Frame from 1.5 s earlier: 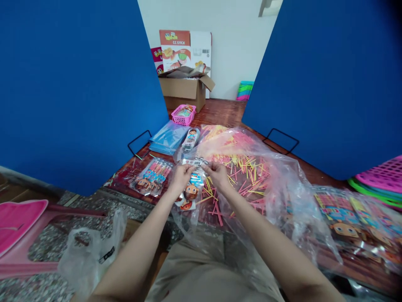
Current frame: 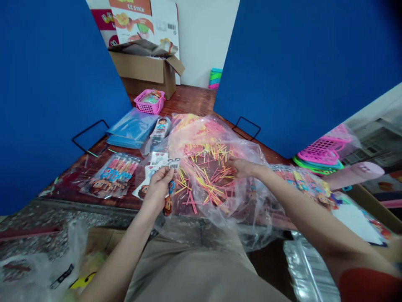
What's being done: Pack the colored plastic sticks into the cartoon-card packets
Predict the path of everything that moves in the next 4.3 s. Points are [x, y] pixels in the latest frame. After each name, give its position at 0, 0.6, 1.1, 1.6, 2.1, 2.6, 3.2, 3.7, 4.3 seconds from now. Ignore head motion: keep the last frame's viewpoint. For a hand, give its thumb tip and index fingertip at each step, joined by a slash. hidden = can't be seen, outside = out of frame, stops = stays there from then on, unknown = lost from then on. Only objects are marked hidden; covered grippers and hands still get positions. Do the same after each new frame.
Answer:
cartoon-card packet: [168, 185] [177, 188] [179, 189] [183, 190] [187, 194] [192, 197] [198, 196] [201, 193] [202, 192]
bunch of pink and yellow plastic sticks: hidden hidden hidden hidden [230, 161] [224, 161] [221, 157] [217, 163] [210, 171]
left hand: [178, 169]/[172, 175] [184, 173]/[179, 175] [186, 174]/[180, 175] [190, 174]/[185, 175] unknown
right hand: [233, 174]/[227, 169] [241, 186]/[231, 176] [241, 184]/[231, 180] [235, 180]/[228, 176] [224, 163]/[230, 168] [222, 158]/[224, 165] [220, 154]/[218, 157] [213, 162]/[212, 160] [220, 154]/[212, 152]

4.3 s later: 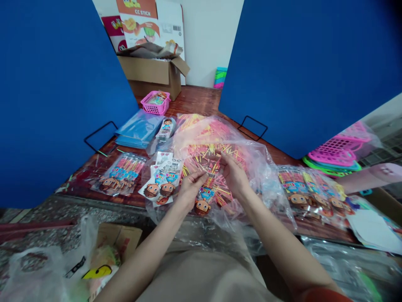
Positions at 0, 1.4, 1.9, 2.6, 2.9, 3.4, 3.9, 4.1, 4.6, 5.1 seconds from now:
cartoon-card packet: [205, 191] [204, 191] [207, 190] [205, 183] [202, 183] [194, 183] [121, 176] [124, 177] [123, 173] [123, 173]
left hand: [210, 175]/[208, 173] [206, 173]/[207, 174] [205, 171]/[210, 175] [211, 183]/[208, 181] [209, 182]/[206, 179] [202, 182]/[199, 180] [130, 174]/[119, 174] [124, 176]/[115, 174] [124, 169]/[114, 166] [170, 160]/[169, 163]
right hand: [223, 154]/[216, 152] [213, 172]/[209, 170] [213, 172]/[218, 170] [213, 162]/[214, 159] [206, 169]/[210, 172] [196, 175]/[203, 176] [176, 168]/[178, 166] [171, 170]/[177, 162] [182, 158]/[182, 161] [175, 157]/[179, 160]

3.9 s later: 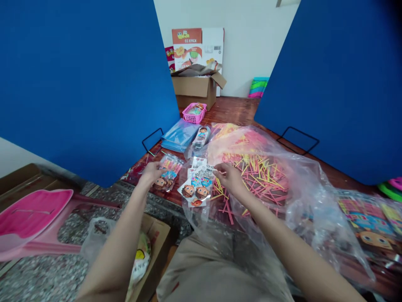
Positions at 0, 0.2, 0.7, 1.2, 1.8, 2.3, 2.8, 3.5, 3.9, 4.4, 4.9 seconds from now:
cartoon-card packet: [204, 182] [204, 183] [206, 178] [204, 177] [202, 178] [201, 177] [200, 177] [216, 184] [223, 190] [230, 198] [239, 201]
bunch of pink and yellow plastic sticks: hidden hidden hidden hidden hidden hidden hidden hidden hidden [261, 186] [268, 173]
left hand: [174, 171]/[165, 170] [167, 172]/[161, 170] [169, 167]/[161, 163] [207, 164]/[205, 166] [200, 168]/[203, 161] [199, 169]/[200, 165] [196, 163]/[198, 164] [226, 170]/[223, 177] [230, 179]/[225, 180] [238, 183]/[235, 188] [248, 189]/[245, 190]
right hand: [213, 172]/[214, 170] [206, 174]/[212, 166] [217, 163]/[217, 166] [213, 161]/[215, 165] [212, 178]/[218, 178] [211, 176]/[214, 175] [217, 175]/[218, 177] [250, 185]/[254, 178] [255, 180]/[254, 180] [257, 183]/[261, 189] [261, 171]/[265, 169]

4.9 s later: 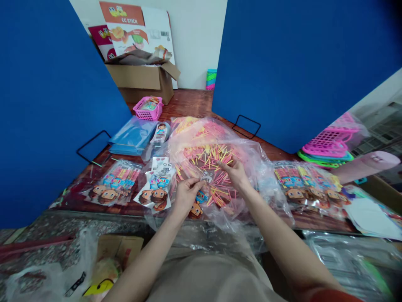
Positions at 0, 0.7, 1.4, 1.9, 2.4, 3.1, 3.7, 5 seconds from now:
cartoon-card packet: [200, 196] [202, 195] [203, 195] [202, 195] [187, 186] [192, 190] [199, 198] [205, 199]
bunch of pink and yellow plastic sticks: [222, 163] [216, 163] [207, 180] hidden hidden hidden hidden hidden
few colored plastic sticks: hidden hidden hidden hidden hidden [221, 165] [217, 159] [212, 173]
left hand: [205, 182]/[204, 184] [206, 180]/[207, 179] [205, 175]/[206, 174] [203, 176]/[203, 177] [192, 179]/[187, 179] [194, 180]/[192, 179] [203, 181]/[201, 181] [208, 181]/[207, 182]
right hand: [217, 162]/[221, 159] [210, 162]/[211, 166] [209, 168]/[208, 172] [207, 171]/[208, 171] [223, 173]/[215, 171] [215, 169]/[218, 171] [219, 155]/[222, 155] [214, 167]/[215, 160]

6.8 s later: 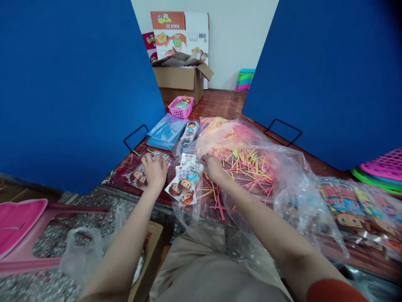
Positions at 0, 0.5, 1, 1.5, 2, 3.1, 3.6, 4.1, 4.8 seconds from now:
cartoon-card packet: [190, 174] [192, 177] [191, 168] [212, 181] [231, 187] [231, 196] [244, 200] [254, 198] [232, 169]
large clear plastic bag of sticks: [251, 175] [251, 175] [251, 175] [251, 175] [249, 176] [245, 177] [232, 164] [236, 164] [244, 165]
left hand: [168, 158]/[164, 155] [187, 160]/[187, 162] [188, 152]/[183, 155] [209, 167]/[206, 167] [229, 174]/[226, 174] [233, 182]/[228, 182] [247, 185]/[240, 180] [259, 184]/[251, 180] [232, 157]/[228, 154]
right hand: [199, 161]/[200, 163] [202, 164]/[202, 161] [271, 173]/[260, 169] [267, 170]/[261, 168] [278, 163]/[306, 146] [279, 168]/[282, 164] [250, 149]/[253, 141] unknown

